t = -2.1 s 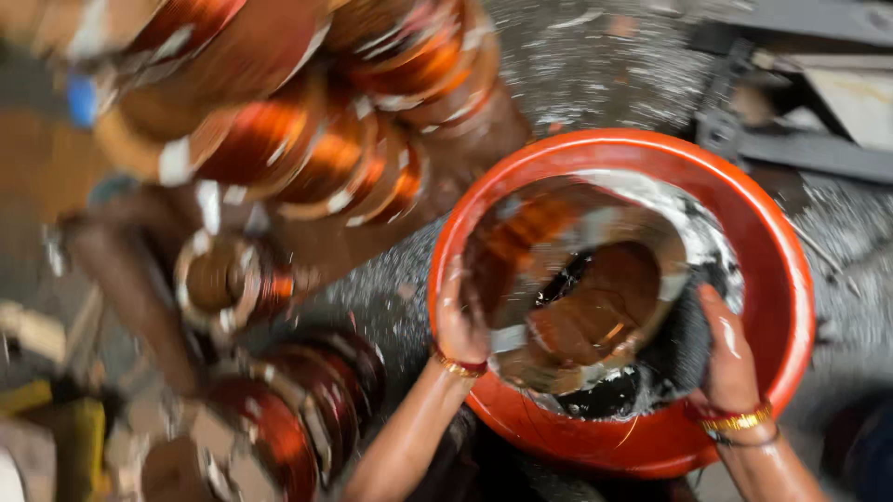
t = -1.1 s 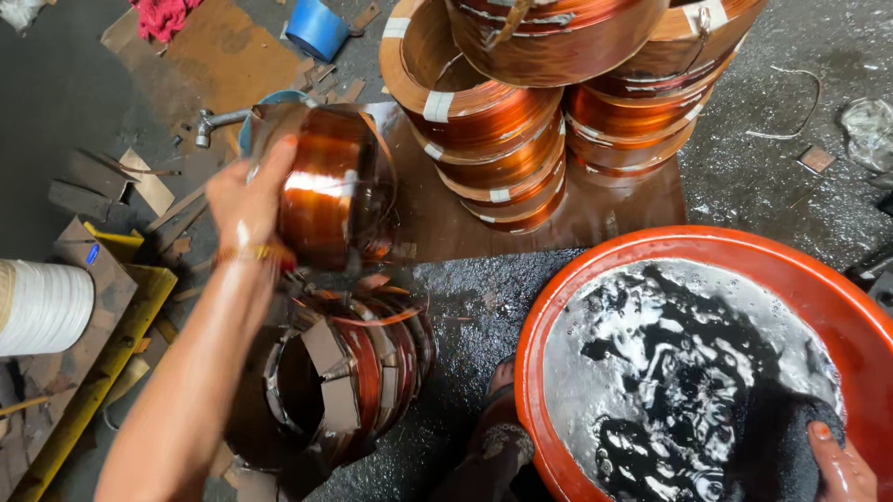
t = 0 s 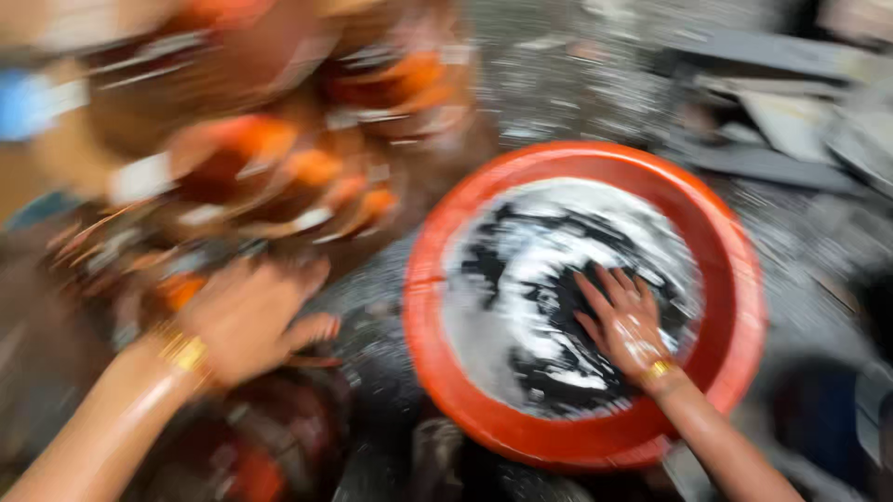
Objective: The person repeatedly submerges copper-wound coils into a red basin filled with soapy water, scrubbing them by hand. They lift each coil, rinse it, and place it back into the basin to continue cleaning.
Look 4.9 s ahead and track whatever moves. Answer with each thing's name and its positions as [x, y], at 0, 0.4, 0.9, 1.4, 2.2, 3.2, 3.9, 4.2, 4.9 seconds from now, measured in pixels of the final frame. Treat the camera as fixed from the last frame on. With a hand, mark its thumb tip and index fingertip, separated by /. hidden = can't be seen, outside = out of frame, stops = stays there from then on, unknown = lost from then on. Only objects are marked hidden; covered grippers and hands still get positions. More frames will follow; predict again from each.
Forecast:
dark paper-wrapped copper coil: outside outside outside outside [630, 308] [551, 294] [601, 295] [624, 289] [591, 274]
left hand: [314, 330]/[302, 283] [457, 327]/[481, 268] [394, 295]/[404, 265] [416, 289]/[421, 265] [500, 322]/[518, 287] [517, 264]/[512, 274] [546, 307]/[528, 273] [581, 388]/[582, 352] [545, 317]/[530, 265]
right hand: [580, 316]/[582, 276] [829, 392]/outside outside outside [563, 359]/[574, 314] outside [658, 353]/[632, 317] [622, 359]/[617, 346] [636, 353]/[633, 342]

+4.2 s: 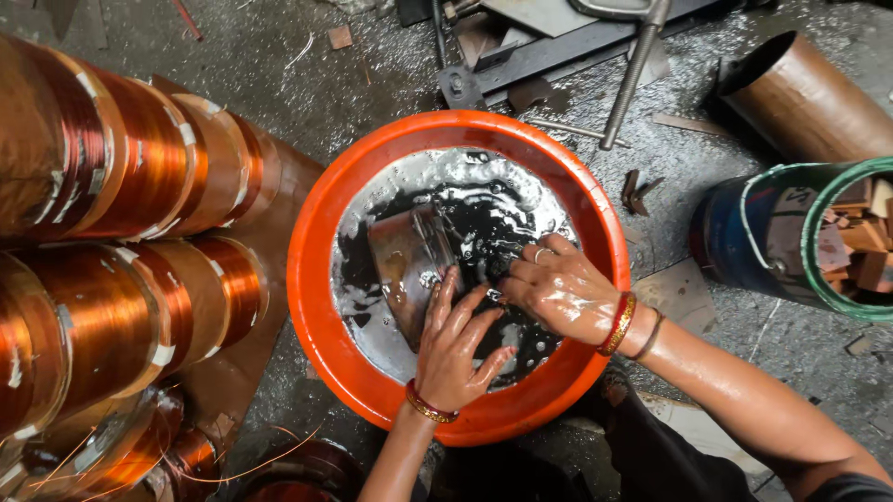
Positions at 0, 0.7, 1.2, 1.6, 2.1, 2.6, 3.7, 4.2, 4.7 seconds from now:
dark paper-wrapped copper coil: [416, 272] [415, 256] [397, 262] [386, 260] [420, 270] [426, 271] hidden hidden hidden
left hand: [504, 344]/[490, 311] [444, 300]/[402, 263] [416, 318]/[415, 301] [389, 301]/[390, 289] [407, 257]/[365, 230] [430, 257]/[411, 256] unknown
right hand: [520, 300]/[511, 290] [518, 292]/[509, 284] [510, 304]/[497, 287] [510, 278]/[491, 257] [518, 289]/[487, 255] [516, 256]/[507, 235] unknown

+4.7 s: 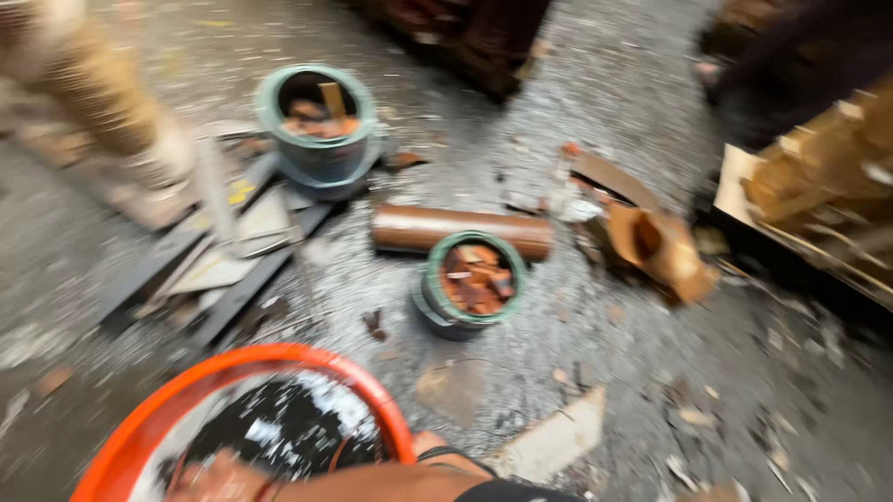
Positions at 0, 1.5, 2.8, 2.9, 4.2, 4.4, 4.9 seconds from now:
dark paper-wrapped copper coil: hidden outside [217, 498] [216, 495] outside outside outside
dark scrubbing cloth: hidden [308, 437] [256, 494] outside outside outside outside
right hand: outside [311, 443]/[294, 418] outside outside outside outside outside

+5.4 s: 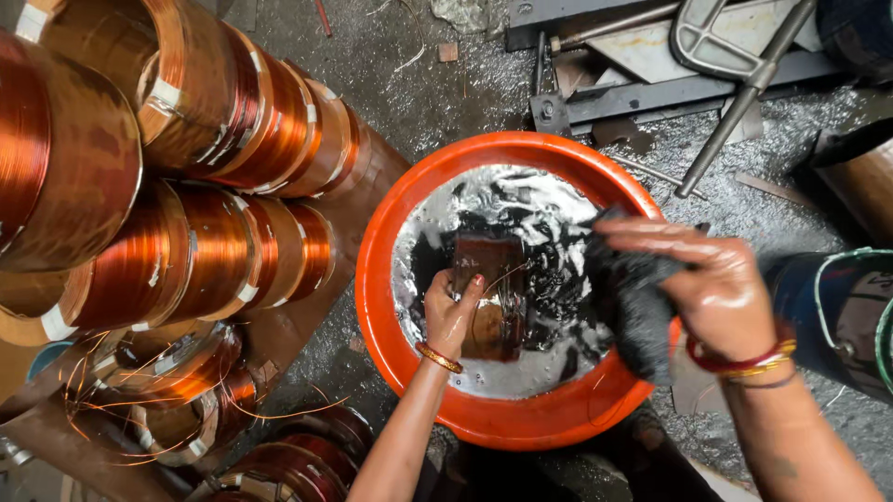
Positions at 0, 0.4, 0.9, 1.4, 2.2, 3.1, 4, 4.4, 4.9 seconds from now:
dark paper-wrapped copper coil: [488, 296] [483, 282] [484, 284] [472, 305] [493, 298] [486, 290] [500, 247] [509, 251] [509, 249]
dark scrubbing cloth: [631, 296] [530, 208] [548, 227] [445, 266] [510, 249] [501, 235] [528, 275] [522, 264] [521, 285]
left hand: [482, 280]/[471, 275] [486, 334]/[436, 265] [499, 347]/[511, 323] [533, 377]/[535, 363] [453, 248]/[464, 271] [434, 256]/[453, 270] [465, 219]/[480, 246] [474, 212]/[478, 244] [475, 213]/[477, 248]
right hand: [664, 293]/[615, 248] [556, 209]/[524, 193] [549, 243]/[534, 220] [491, 282]/[436, 252] [493, 294]/[485, 249] [489, 261]/[482, 216] [509, 313]/[506, 278] [518, 288]/[505, 248] [525, 299]/[508, 266]

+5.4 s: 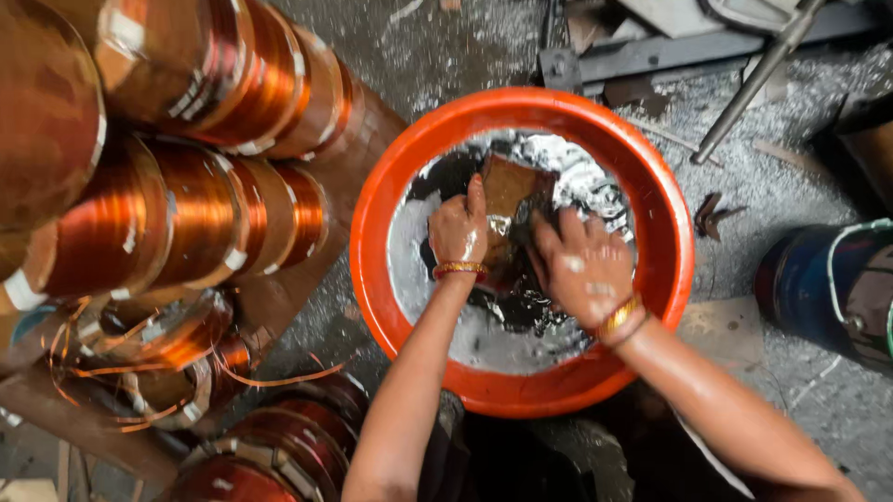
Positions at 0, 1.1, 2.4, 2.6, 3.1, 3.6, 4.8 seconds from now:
dark paper-wrapped copper coil: [511, 220] [513, 220] [515, 221] [522, 218] [505, 233] [494, 247] [464, 287]
dark scrubbing cloth: [537, 230] [580, 225] [541, 238] [525, 262] [543, 238] [538, 224] [491, 210]
left hand: [476, 176]/[474, 213] [478, 178]/[478, 217] [486, 187]/[482, 219] [483, 186]/[483, 218] [473, 206]/[476, 233] [454, 236]/[455, 260] [406, 284]/[422, 304]
right hand: [534, 266]/[535, 235] [565, 245]/[568, 214] [536, 251]/[537, 239] [536, 290]/[535, 282] [548, 242]/[535, 240] [544, 231]/[529, 227] [479, 220]/[481, 200]

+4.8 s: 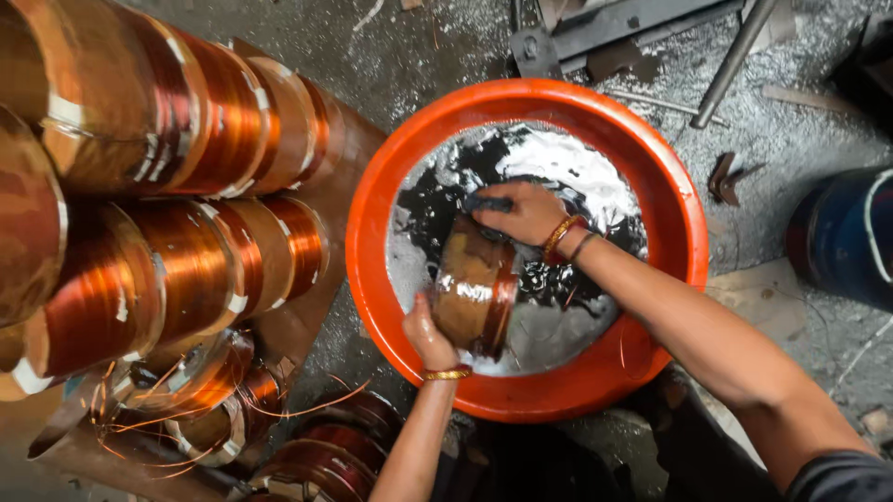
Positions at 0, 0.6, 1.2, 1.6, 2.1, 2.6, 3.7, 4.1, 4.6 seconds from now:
dark paper-wrapped copper coil: [476, 286] [474, 294] [476, 284] [471, 278] [471, 285] [476, 284] [487, 261] [461, 291] [502, 250]
dark scrubbing cloth: [488, 205] [476, 239] [488, 211] [558, 170] [477, 248] [484, 209] [474, 272] [476, 229] [517, 155]
left hand: [417, 292]/[436, 309] [418, 309]/[440, 295] [436, 300]/[442, 313] [432, 315]/[446, 308] [413, 272]/[439, 279] [431, 288]/[443, 282] [397, 283]/[438, 264] [398, 292]/[408, 278] [408, 269]/[447, 258]
right hand: [477, 217]/[476, 196] [478, 265]/[468, 225] [485, 239]/[485, 206] [547, 211]/[533, 179] [507, 279]/[470, 251] [467, 228]/[471, 190] [461, 331]/[445, 283] [467, 244]/[462, 211] [499, 173]/[491, 159]

